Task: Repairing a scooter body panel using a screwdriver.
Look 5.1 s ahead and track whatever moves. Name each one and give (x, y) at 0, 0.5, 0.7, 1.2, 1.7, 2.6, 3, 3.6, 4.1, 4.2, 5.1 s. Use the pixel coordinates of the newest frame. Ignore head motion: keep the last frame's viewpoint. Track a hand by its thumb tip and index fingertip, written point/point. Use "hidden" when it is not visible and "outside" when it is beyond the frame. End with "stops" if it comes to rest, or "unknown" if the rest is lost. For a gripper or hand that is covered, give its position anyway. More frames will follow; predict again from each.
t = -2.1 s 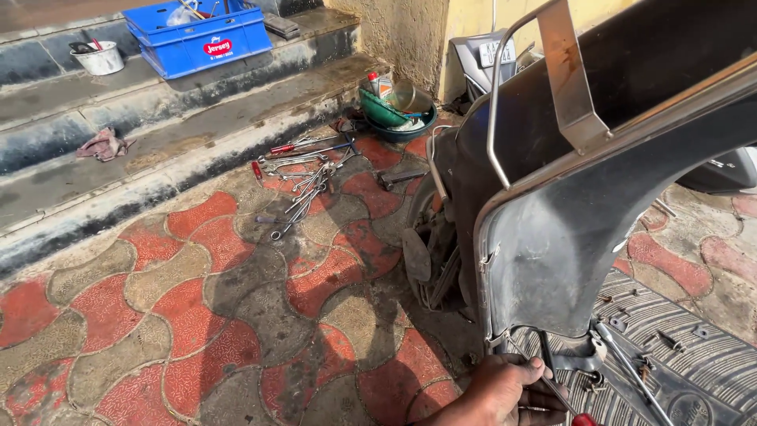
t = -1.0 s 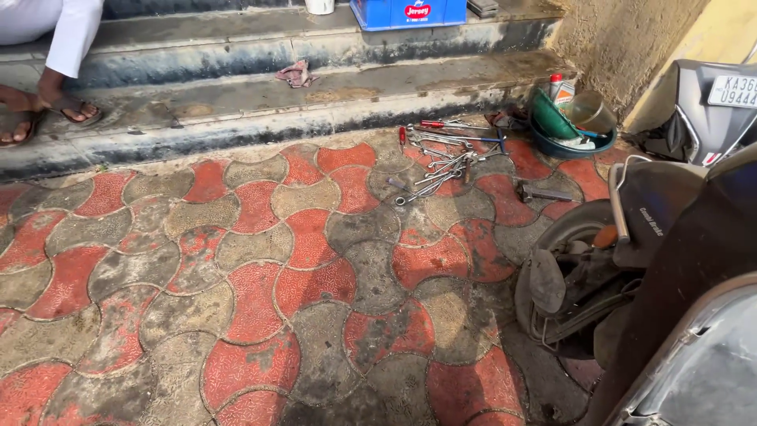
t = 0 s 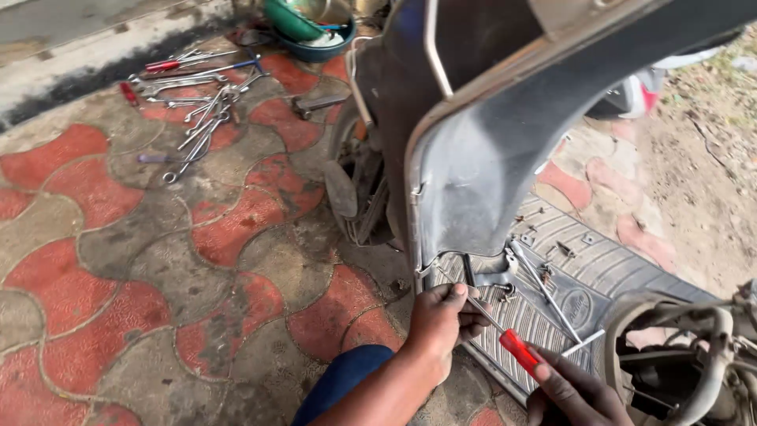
red-handled screwdriver: (506, 337) (531, 343) (538, 334) (535, 327) (535, 329) (533, 335) (525, 338) (530, 339) (520, 340) (524, 345) (524, 337)
left hand: (461, 285)/(476, 296) (498, 295)/(498, 302) (499, 291)/(504, 297) (506, 291)/(505, 299) (532, 312)/(533, 323) (528, 324)/(539, 326) (522, 341)/(527, 323) (523, 325)/(520, 323) (484, 292)/(498, 302) (478, 290)/(493, 300) (468, 282)/(486, 292)
right hand: (550, 410)/(553, 377) (553, 383)/(557, 357) (565, 383)/(564, 335) (558, 365)/(566, 333) (561, 370)/(557, 328) (550, 368)/(559, 344) (550, 371)/(553, 352) (560, 372)/(551, 353) (549, 384)/(552, 353) (552, 387)/(550, 345) (549, 375)/(550, 341)

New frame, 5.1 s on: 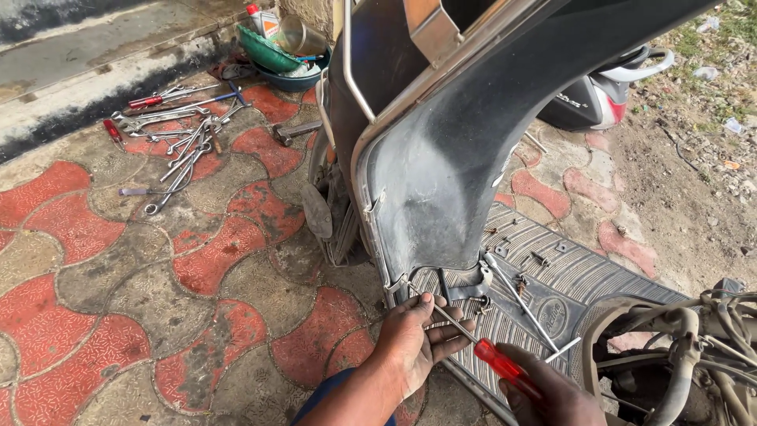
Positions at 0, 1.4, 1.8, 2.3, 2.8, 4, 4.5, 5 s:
red-handled screwdriver: (480, 347) (484, 327) (486, 331) (625, 330) (604, 337) (534, 313) (494, 256) (497, 243)
small metal screw: (405, 279) (417, 269) (416, 272) (403, 274) (406, 281) hidden hidden hidden
left hand: (424, 296)/(441, 304) (434, 285)/(443, 290) (435, 289)/(441, 289) (408, 273)/(418, 277) (414, 287)/(413, 284) (481, 271)/(489, 270) (420, 207)/(430, 207) (418, 201)/(427, 199)
right hand: (507, 382)/(508, 349) (523, 365)/(533, 343) (525, 366)/(533, 343) (681, 366)/(685, 357) (671, 373)/(670, 365) (589, 350)/(582, 338) (549, 290)/(535, 283) (551, 284)/(556, 258)

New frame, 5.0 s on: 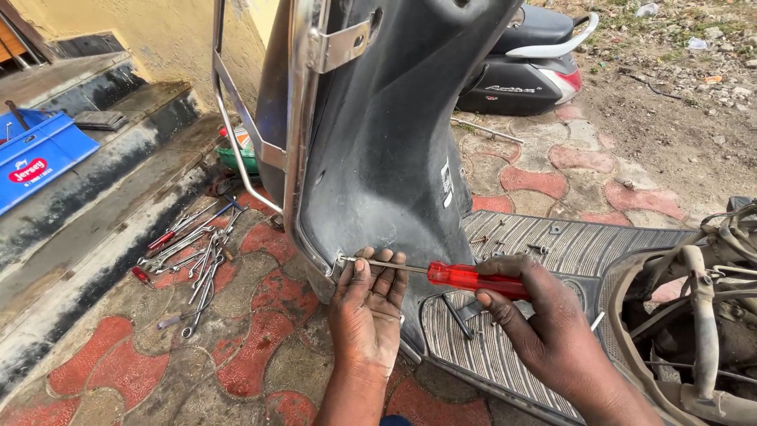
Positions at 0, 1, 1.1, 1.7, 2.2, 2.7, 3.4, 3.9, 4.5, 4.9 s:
red-handled screwdriver: (435, 272) (457, 262) (439, 260) (438, 256) (449, 258) (442, 266) (441, 264) (438, 262) (450, 273) (446, 270)
left hand: (359, 261)/(370, 254) (392, 226)/(419, 257) (395, 224)/(425, 248) (427, 265)/(418, 248) (433, 250)/(448, 256) (439, 260)/(442, 253) (436, 264)/(436, 247) (428, 265)/(445, 246) (445, 274)/(443, 258) (440, 271)/(441, 257)
right hand: (483, 297)/(485, 268) (495, 244)/(504, 226) (503, 254)/(509, 249) (506, 265)/(499, 248) (486, 260)/(494, 235) (488, 274)/(493, 259) (477, 273)/(493, 244) (491, 275)/(490, 258) (494, 269)/(491, 260) (500, 284)/(506, 262)

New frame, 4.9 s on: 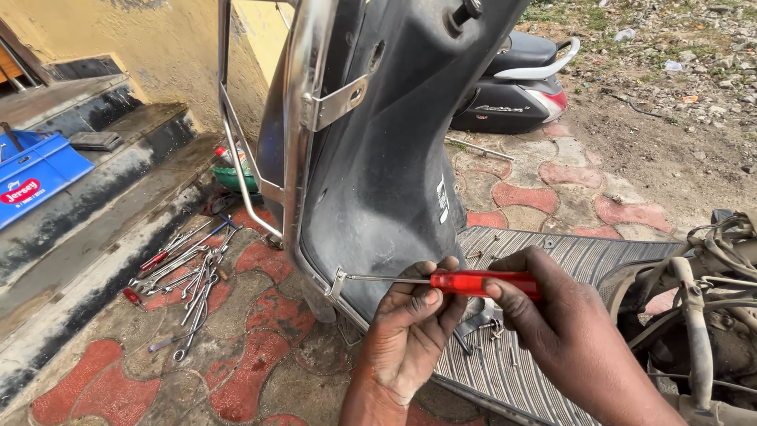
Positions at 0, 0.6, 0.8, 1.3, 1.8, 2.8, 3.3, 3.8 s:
red-handled screwdriver: (439, 280) (449, 284) (443, 287) (444, 284) (441, 289) (448, 284) (447, 301) (503, 302)
left hand: (433, 281)/(434, 267) (437, 276)/(447, 280) (441, 292)/(443, 267) (424, 272)/(439, 280) (442, 287)/(447, 270) (434, 277)/(443, 282) (337, 279)/(356, 263) (348, 270)/(362, 266)
right hand: (492, 293)/(497, 271) (487, 300)/(495, 266) (489, 295)/(490, 284) (486, 310)/(494, 268) (482, 302)/(483, 279) (473, 280)/(484, 247) (492, 323)/(496, 294) (545, 290)/(561, 292)

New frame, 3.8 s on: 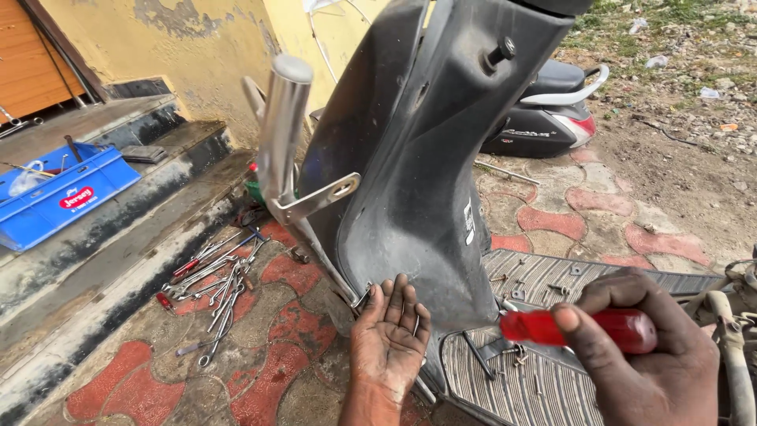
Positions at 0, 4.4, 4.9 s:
red-handled screwdriver: (526, 327) hidden (608, 424)

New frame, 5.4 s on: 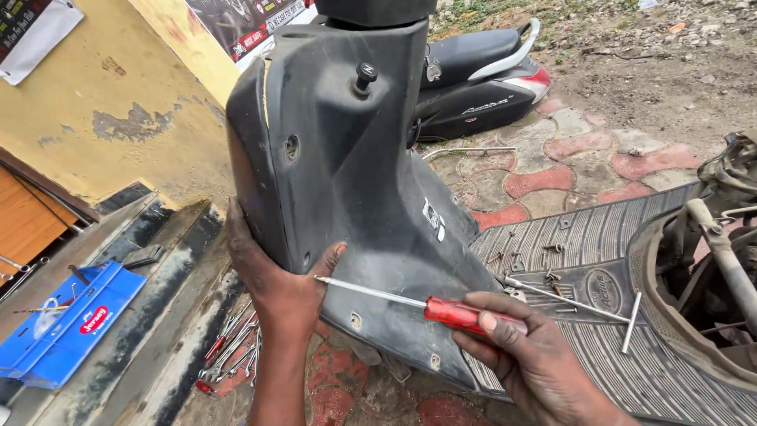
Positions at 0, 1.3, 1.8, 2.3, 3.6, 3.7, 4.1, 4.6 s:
red-handled screwdriver: (431, 308) (404, 293) (399, 294) (401, 299) (408, 301) (408, 298) (400, 299) (405, 305)
small metal screw: (306, 260) (298, 256) (291, 261) (294, 262) (298, 261) (295, 262) stops
left hand: (343, 249)/(231, 206) (324, 280)/(245, 256) (353, 285)/(356, 286) (351, 283)/(348, 278) (332, 279)/(342, 265) (338, 278)/(344, 272) (331, 282)/(334, 273) (290, 280)/(302, 259)
right hand: (491, 312)/(469, 300) (422, 320)/(423, 295) (454, 302)/(443, 286) (462, 298)/(446, 295) (481, 306)/(461, 319) (465, 310)/(452, 311) (461, 304)/(443, 305) (459, 315)/(447, 309)

